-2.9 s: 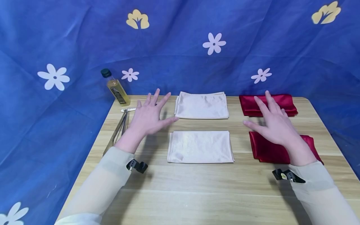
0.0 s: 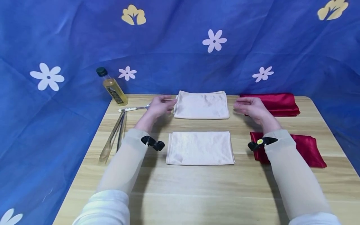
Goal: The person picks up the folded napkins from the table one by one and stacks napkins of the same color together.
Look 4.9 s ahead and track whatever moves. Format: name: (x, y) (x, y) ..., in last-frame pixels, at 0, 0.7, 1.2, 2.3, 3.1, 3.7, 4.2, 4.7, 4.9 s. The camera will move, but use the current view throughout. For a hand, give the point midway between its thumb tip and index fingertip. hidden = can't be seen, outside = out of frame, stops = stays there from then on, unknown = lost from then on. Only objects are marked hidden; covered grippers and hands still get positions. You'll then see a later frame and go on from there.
left hand: (165, 99) (164, 103) (170, 104) (170, 107) (168, 106) (167, 105) stops
right hand: (228, 103) (219, 105) (217, 108) (212, 108) (212, 105) (214, 105) (217, 103) (219, 104) (220, 105)

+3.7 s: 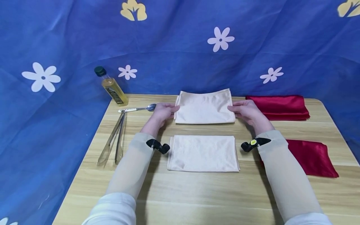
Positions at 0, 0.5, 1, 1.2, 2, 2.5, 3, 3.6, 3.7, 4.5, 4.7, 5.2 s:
folded white satin napkin: (205, 108) (206, 105) (207, 107) (207, 107) (208, 114) (208, 119) (207, 125) (207, 134) (207, 135) (205, 143) (205, 144) (205, 148)
left hand: (169, 106) (168, 104) (167, 106) (167, 107) (165, 112) (164, 117) (162, 124) (161, 133) (161, 134) (161, 142) (160, 144) (162, 148)
right hand: (219, 107) (222, 105) (225, 106) (225, 107) (229, 114) (229, 118) (229, 125) (229, 134) (229, 135) (228, 145) (227, 146) (227, 149)

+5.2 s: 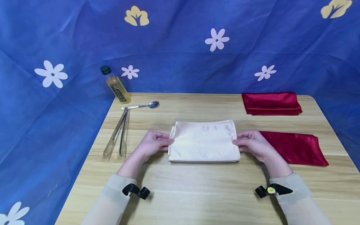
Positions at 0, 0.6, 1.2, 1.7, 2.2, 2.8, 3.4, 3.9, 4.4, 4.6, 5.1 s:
left hand: (163, 142) (163, 143) (164, 142) (163, 141) (162, 141) (162, 141) (159, 134) (162, 127) (168, 122) (172, 121) (181, 116)
right hand: (224, 141) (223, 144) (222, 144) (223, 143) (223, 143) (224, 145) (233, 138) (248, 132) (266, 131) (274, 130) (289, 125)

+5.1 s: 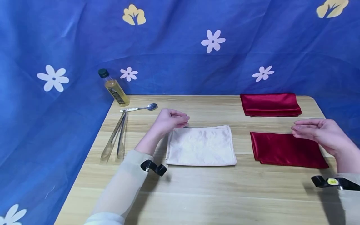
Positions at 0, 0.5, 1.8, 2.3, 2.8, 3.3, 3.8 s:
left hand: (178, 118) (192, 112) (225, 109) (236, 104) (241, 106) (236, 105) (235, 105)
right hand: (287, 126) (298, 120) (296, 107) (293, 104) (286, 108) (284, 108) (283, 106)

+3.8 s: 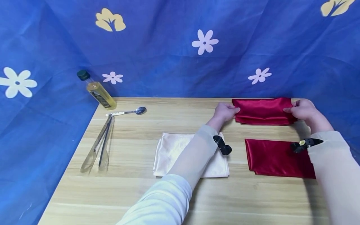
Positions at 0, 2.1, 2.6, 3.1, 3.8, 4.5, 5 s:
folded red satin napkin: (264, 112) (269, 120) (272, 128) (275, 134) (281, 138) (284, 145) (285, 150)
left hand: (229, 109) (227, 116) (228, 124) (231, 130) (236, 137) (240, 143) (242, 148)

